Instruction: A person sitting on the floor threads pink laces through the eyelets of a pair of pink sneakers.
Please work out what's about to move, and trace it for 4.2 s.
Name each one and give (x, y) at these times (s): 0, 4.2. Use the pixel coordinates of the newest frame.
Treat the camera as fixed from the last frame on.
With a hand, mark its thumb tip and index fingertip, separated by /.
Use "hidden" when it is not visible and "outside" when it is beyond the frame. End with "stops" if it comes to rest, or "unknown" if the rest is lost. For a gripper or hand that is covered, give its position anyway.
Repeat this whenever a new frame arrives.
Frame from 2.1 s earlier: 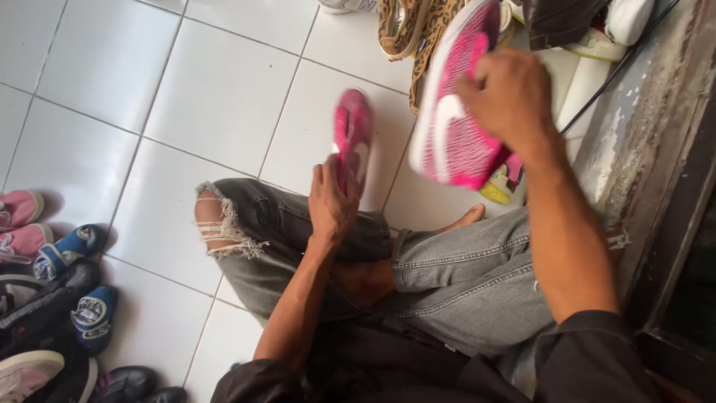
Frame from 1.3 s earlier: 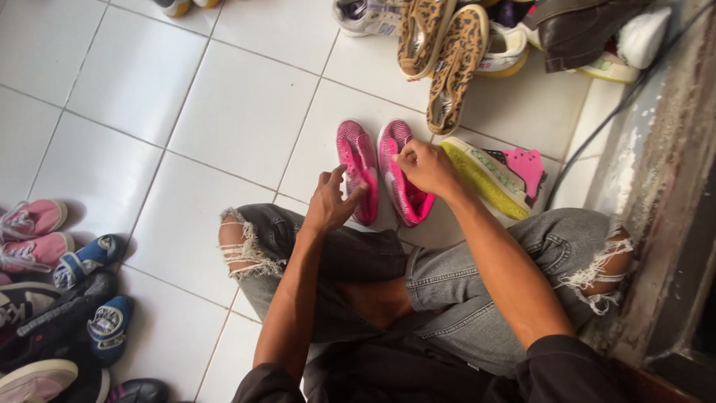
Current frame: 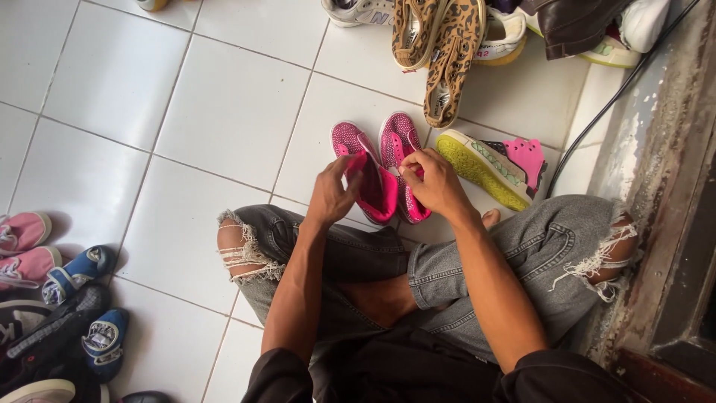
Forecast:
pink high-top sneaker: (404, 163) (449, 134)
left hand: (365, 172)/(363, 159) (395, 210)/(392, 217)
right hand: (402, 174)/(403, 167) (587, 187)/(590, 109)

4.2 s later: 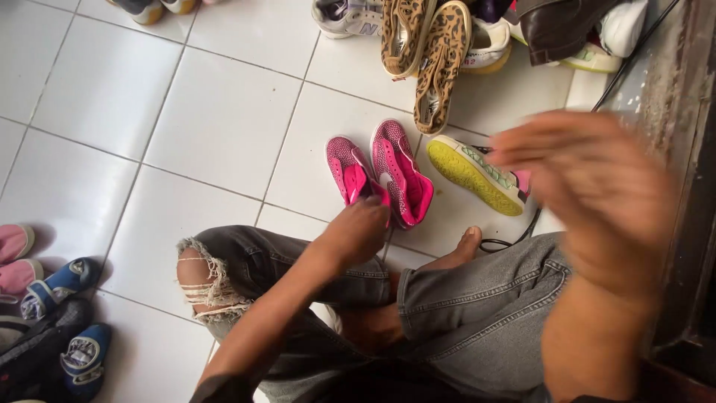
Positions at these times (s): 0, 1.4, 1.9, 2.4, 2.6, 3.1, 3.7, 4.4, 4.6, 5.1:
pink high-top sneaker: (355, 179) (364, 187) (366, 196) (359, 174) (363, 179) (359, 186) (360, 184) (351, 184) stops
pink shoelace: hidden (312, 166) (293, 205) (291, 197) (297, 201) (294, 198) (292, 198) (291, 180) (327, 188) (308, 186)
left hand: (383, 223)/(380, 229) (310, 166)/(314, 160) (338, 187)/(348, 165) (352, 200)/(342, 199) (358, 208)/(351, 210) (352, 185)/(335, 191) (355, 179)/(340, 182) (226, 156)/(223, 142) (336, 186)/(330, 161) (271, 168)/(252, 148)
right hand: (559, 196)/(559, 122) (408, 199)/(427, 188) (409, 198)/(398, 191) (376, 150)/(372, 134) (372, 176)/(361, 171) (376, 181)/(378, 167) (371, 173)/(382, 156) (379, 171)/(373, 188) (367, 183)/(365, 200) (394, 179)/(396, 198)

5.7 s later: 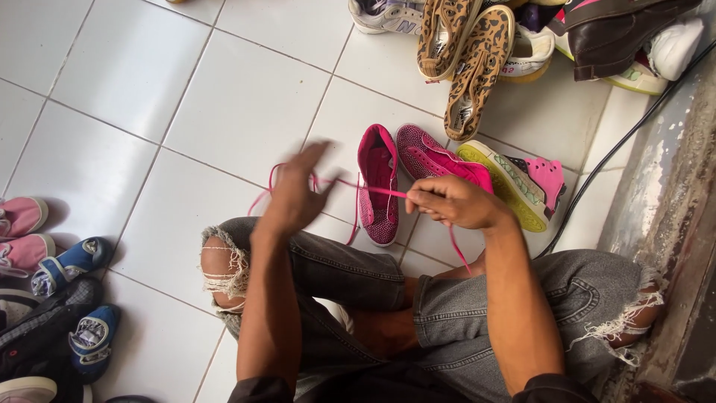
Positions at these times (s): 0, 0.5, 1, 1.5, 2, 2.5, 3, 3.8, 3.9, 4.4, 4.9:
pink shoelace: (352, 186) (341, 194) (300, 195) stops
left hand: (330, 177)/(324, 149) (322, 186)/(321, 176) (352, 218)/(351, 218) (354, 221)/(355, 219) (355, 221)/(356, 220) (355, 221)/(354, 219) (357, 221)/(362, 221) (377, 197)/(380, 196) (375, 195)/(385, 191) (366, 201)/(374, 199) (399, 202)/(408, 198)
right hand: (414, 193)/(415, 211) (411, 195)/(413, 213) (387, 209)/(381, 210) (380, 220)/(371, 213) (379, 221)/(370, 214) (379, 220)/(371, 213) (379, 220)/(370, 214) (376, 216)/(374, 210) (379, 219)/(378, 208) (412, 219)/(423, 216) (408, 204)/(414, 202)

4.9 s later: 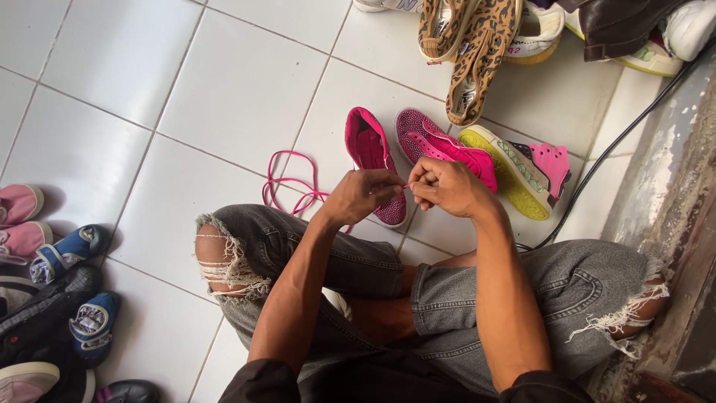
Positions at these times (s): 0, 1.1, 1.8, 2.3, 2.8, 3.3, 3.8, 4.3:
left hand: (397, 191)/(406, 187) (386, 194)/(387, 197) (387, 190)/(384, 198) (387, 191)/(383, 199) (384, 189)/(381, 197) stops
right hand: (406, 192)/(413, 190) (399, 196)/(400, 195) (411, 201)/(414, 203) (436, 157)/(431, 161) (401, 208)/(406, 206) (395, 213)/(402, 214) (421, 213)/(429, 217) (400, 202)/(410, 191)

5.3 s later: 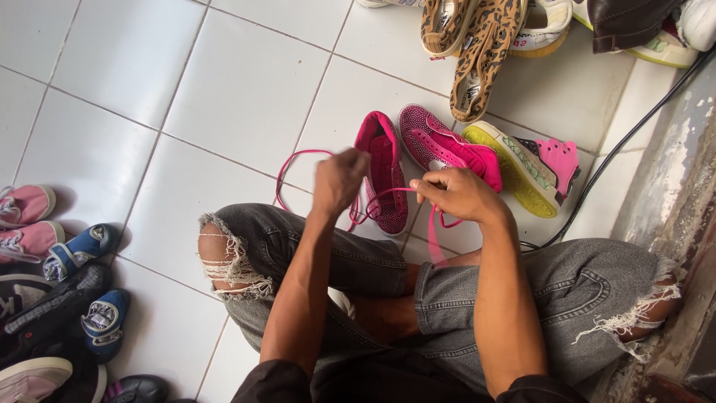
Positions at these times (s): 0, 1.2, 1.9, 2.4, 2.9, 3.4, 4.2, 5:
pink shoelace: (375, 196) (374, 157) (408, 172) (409, 170) (393, 160) (365, 181) (339, 162) (373, 180)
left hand: (372, 163)/(371, 167) (382, 157)/(380, 160) (416, 188)/(412, 186) (415, 179)/(416, 172) (399, 158)/(398, 151) (326, 142)/(316, 124) (270, 138)/(261, 121) (381, 185)/(362, 172)
right hand: (420, 187)/(427, 203) (412, 178)/(406, 164) (419, 170)/(414, 164) (413, 169)/(412, 164) (395, 178)/(386, 167) (411, 181)/(405, 194) (397, 191)/(392, 201) (391, 189)/(383, 200)

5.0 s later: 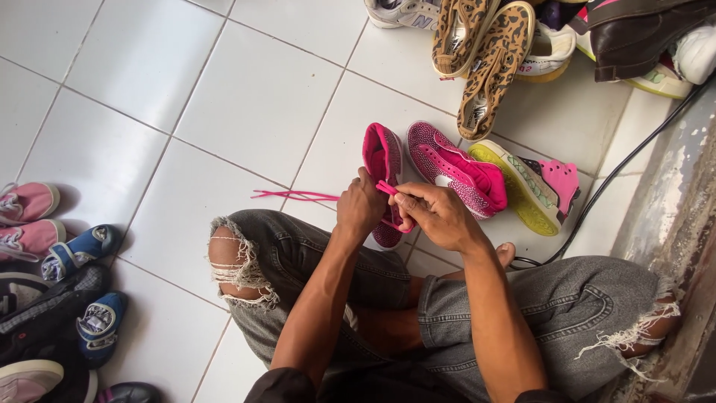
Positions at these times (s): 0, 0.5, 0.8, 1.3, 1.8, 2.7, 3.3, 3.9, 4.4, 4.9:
pink shoelace: (383, 188) (393, 162) (380, 155) (374, 151) (354, 134) (333, 151) stops
left hand: (386, 195)/(368, 181) (389, 196)/(375, 186) (367, 167)/(365, 175) (342, 179)/(342, 153) (302, 178)/(265, 144) (379, 222)/(374, 222) (377, 222)/(377, 228) (375, 219)/(375, 220) (380, 219)/(378, 225) (380, 218)/(379, 218)
right hand: (399, 197)/(391, 207) (409, 182)/(397, 192) (404, 176)/(391, 172) (472, 158)/(468, 158) (511, 171)/(525, 168) (413, 217)/(413, 219) (413, 217)/(413, 218) (413, 218)/(412, 218) (421, 217)/(420, 216) (424, 212)/(423, 212)

